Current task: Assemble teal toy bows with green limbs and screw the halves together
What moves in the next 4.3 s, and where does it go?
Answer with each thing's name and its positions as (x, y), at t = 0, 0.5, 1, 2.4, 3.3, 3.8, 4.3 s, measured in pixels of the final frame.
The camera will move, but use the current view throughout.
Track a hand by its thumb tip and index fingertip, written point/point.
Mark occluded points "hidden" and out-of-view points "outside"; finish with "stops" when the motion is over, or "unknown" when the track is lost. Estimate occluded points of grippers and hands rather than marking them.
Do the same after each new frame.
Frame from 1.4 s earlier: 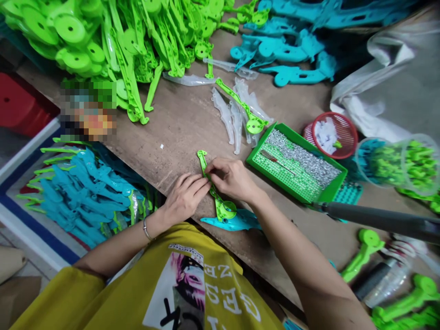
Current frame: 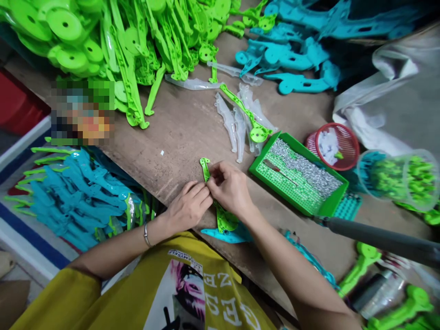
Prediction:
translucent white plastic blade piece: (240, 135) (240, 135) (240, 135) (240, 135) (247, 143) (205, 202) (205, 194)
left hand: (205, 204)/(211, 198) (205, 204)/(213, 196) (206, 205)/(214, 197) (206, 199)/(216, 194) (225, 176)/(223, 152) (214, 190)/(200, 167) (213, 188)/(194, 154)
right hand: (214, 179)/(210, 175) (217, 182)/(209, 180) (211, 180)/(205, 182) (241, 158)/(235, 155) (241, 152)/(234, 149) (245, 190)/(245, 183) (245, 209)/(240, 204)

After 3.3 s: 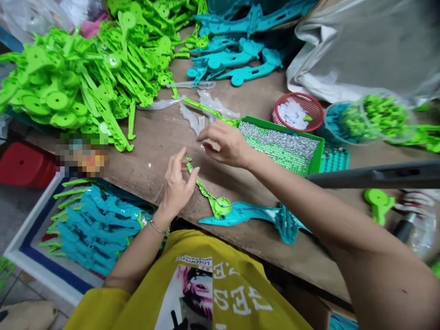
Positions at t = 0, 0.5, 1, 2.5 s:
translucent white plastic blade piece: (208, 138) (191, 196) (195, 191) (200, 193)
left hand: (198, 169)/(188, 150) (193, 183)/(180, 168) (196, 182)/(177, 160) (199, 184)/(180, 158)
right hand: (203, 146)/(198, 146) (211, 173)/(212, 169) (225, 192)/(223, 190) (219, 203)/(210, 194)

